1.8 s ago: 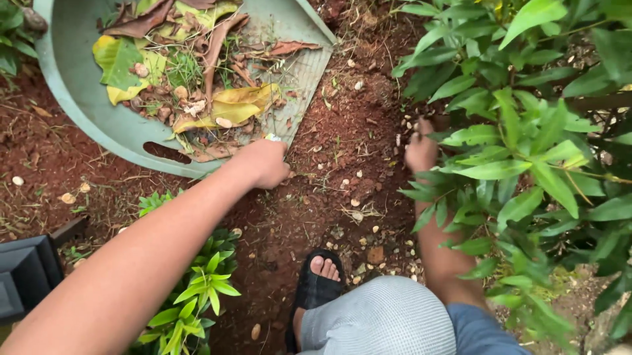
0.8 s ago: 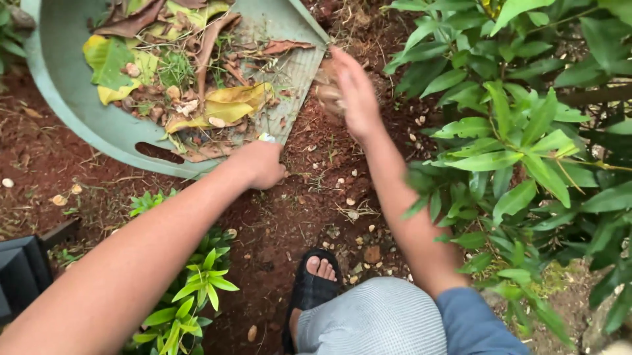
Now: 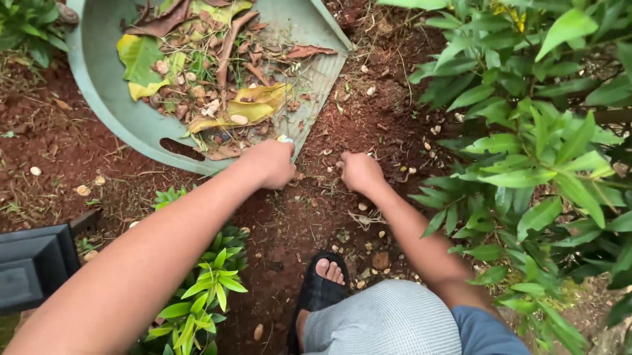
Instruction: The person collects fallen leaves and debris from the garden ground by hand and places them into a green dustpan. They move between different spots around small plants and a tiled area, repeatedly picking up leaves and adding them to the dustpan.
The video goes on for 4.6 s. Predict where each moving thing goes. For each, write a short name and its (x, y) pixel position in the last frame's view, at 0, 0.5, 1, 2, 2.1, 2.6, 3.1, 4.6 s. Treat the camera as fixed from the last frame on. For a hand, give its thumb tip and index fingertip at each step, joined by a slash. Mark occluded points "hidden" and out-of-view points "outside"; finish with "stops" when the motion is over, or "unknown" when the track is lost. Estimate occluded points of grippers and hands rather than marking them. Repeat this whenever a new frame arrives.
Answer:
left hand: (295, 167)/(289, 160) (290, 192)/(282, 183) (278, 145)/(272, 141) (292, 155)/(298, 144) (294, 156)/(297, 146) (300, 159)/(299, 163) (284, 147)/(278, 146) (276, 146)/(270, 142)
right hand: (342, 172)/(347, 172) (335, 134)/(321, 115) (413, 180)/(413, 168) (409, 99)/(413, 89) (414, 93)/(411, 93) (305, 80)/(291, 71) (441, 127)/(442, 124) (418, 156)/(418, 148)

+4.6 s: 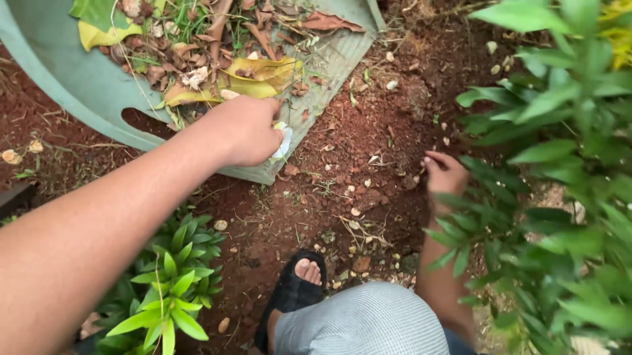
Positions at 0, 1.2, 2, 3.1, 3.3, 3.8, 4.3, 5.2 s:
green dustpan: (186, 59) (186, 59) (186, 59) (186, 59) (200, 32) (194, 23) hidden hidden
left hand: (282, 132)/(274, 123) (239, 131)/(228, 117) (153, 50)/(153, 45) (62, 12)/outside (52, 30)/outside (64, 107)/(75, 70) outside unknown
right hand: (427, 158)/(430, 151) (427, 168)/(439, 158) (326, 196)/(332, 172) (290, 188)/(292, 188) (302, 155)/(304, 144) (361, 147)/(356, 137) outside unknown

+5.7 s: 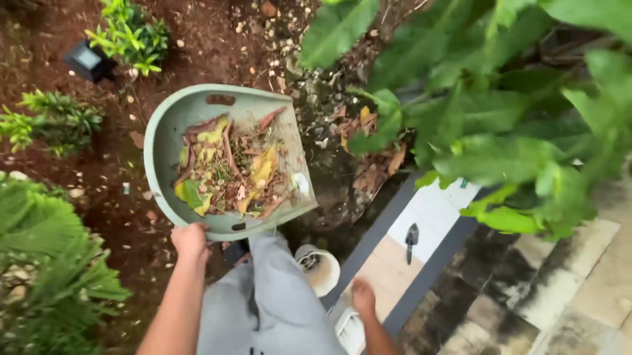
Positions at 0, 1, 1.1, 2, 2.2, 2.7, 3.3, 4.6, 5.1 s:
green dustpan: (229, 163) (298, 182) (296, 182) (302, 152) (313, 156) (302, 107) (286, 128) (270, 128) (275, 132)
small white bucket: (318, 272) (320, 274) (314, 277) (333, 277) (333, 277) (333, 277) (333, 277) hidden hidden
left hand: (207, 226)/(196, 220) (252, 209)/(244, 203) (250, 202)/(243, 193) (292, 115)/(277, 117) (334, 118)/(316, 111) (268, 107)/(275, 94) (254, 101)/(261, 92) (239, 101)/(235, 96) (247, 113)/(250, 102)
right hand: (356, 281)/(355, 277) (337, 281)/(335, 276) (325, 295)/(322, 295) (352, 197)/(360, 198) (380, 197)/(387, 195) (336, 183)/(335, 187) (351, 186)/(353, 190) (287, 131)/(284, 128) (325, 119)/(327, 106)

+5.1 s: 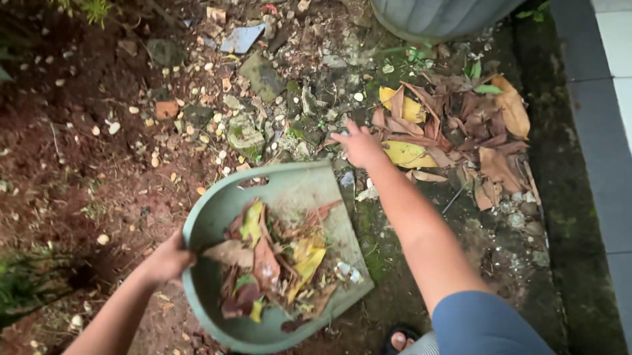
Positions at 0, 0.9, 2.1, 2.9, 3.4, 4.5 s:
green dustpan: (275, 256) (270, 251) (288, 227) (285, 229) (280, 236) (284, 233)
large yellow-green leaf: (407, 155) (422, 162) (312, 213) stops
bright yellow oval leaf: (402, 105) (402, 105) (402, 105) (402, 105) (408, 103) (370, 128)
left hand: (203, 269)/(206, 241) (196, 232)/(194, 221) (207, 231)/(201, 219) (213, 231)/(200, 215) (207, 230)/(192, 224) (207, 224)/(204, 220)
right hand: (347, 156)/(332, 137) (374, 168)/(376, 146) (384, 79)/(380, 69) (402, 77)/(399, 74) (347, 130)/(345, 86) (375, 153)/(381, 135)

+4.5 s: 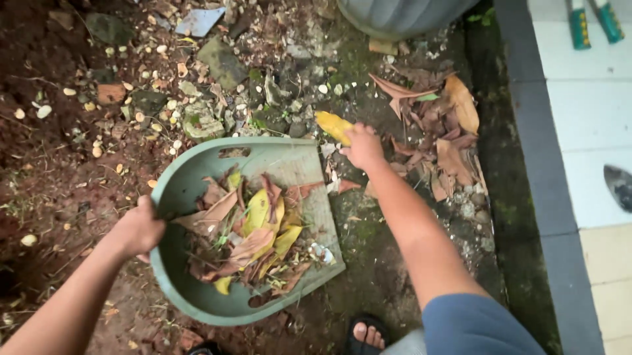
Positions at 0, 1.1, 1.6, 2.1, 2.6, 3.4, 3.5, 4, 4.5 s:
green dustpan: (245, 230) (248, 222) (246, 223) (248, 221) (246, 222) (249, 220) stops
bright yellow oval leaf: (335, 126) (245, 180) stops
pointed reddish-brown leaf: (395, 89) (395, 89) (395, 89) (395, 89) (379, 104) (275, 181) (275, 181) (275, 181) hidden
green leaf sprig: (428, 97) (428, 97) (428, 97) (298, 163) (339, 157) stops
bunch of dry brown leaves: (451, 158) (451, 158) (451, 158) (451, 158) (451, 158) (451, 158) (451, 158) (456, 150) (259, 183)
left hand: (157, 221)/(154, 217) (165, 213)/(157, 209) (174, 209)/(148, 196) (171, 205)/(158, 204) (164, 208)/(163, 192) (174, 203)/(165, 197) (171, 206)/(163, 199) (177, 201)/(174, 187) (179, 200)/(171, 193)
right hand: (340, 150)/(345, 133) (388, 209)/(365, 161) (303, 263)/(252, 256) (315, 183)/(303, 183) (366, 130)/(388, 106) (387, 158)/(375, 160) (404, 154)/(440, 115) (439, 129)/(436, 105) (409, 139)/(447, 110)

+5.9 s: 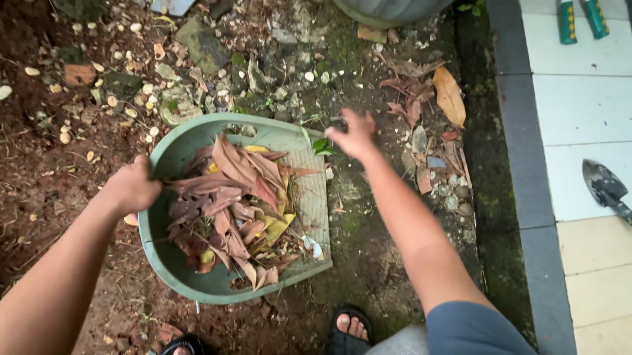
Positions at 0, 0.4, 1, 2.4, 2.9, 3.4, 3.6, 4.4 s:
green dustpan: (234, 207) (237, 206) (236, 208) (236, 207) (296, 199) (311, 189) (318, 187) (318, 187)
green leaf sprig: (320, 146) (313, 249) (398, 196) stops
left hand: (155, 185)/(146, 171) (156, 186)/(146, 179) (155, 196)/(143, 184) (153, 194)/(144, 192) (226, 186)/(226, 163) (248, 181)/(235, 168) (251, 175)/(242, 130) (284, 178)/(297, 166)
right hand: (327, 131)/(342, 111) (298, 222)/(282, 223) (316, 120)/(319, 111) (374, 187)/(369, 172) (350, 156)/(347, 134) (390, 119)/(425, 84) (396, 106)/(405, 93) (419, 97)/(457, 93)

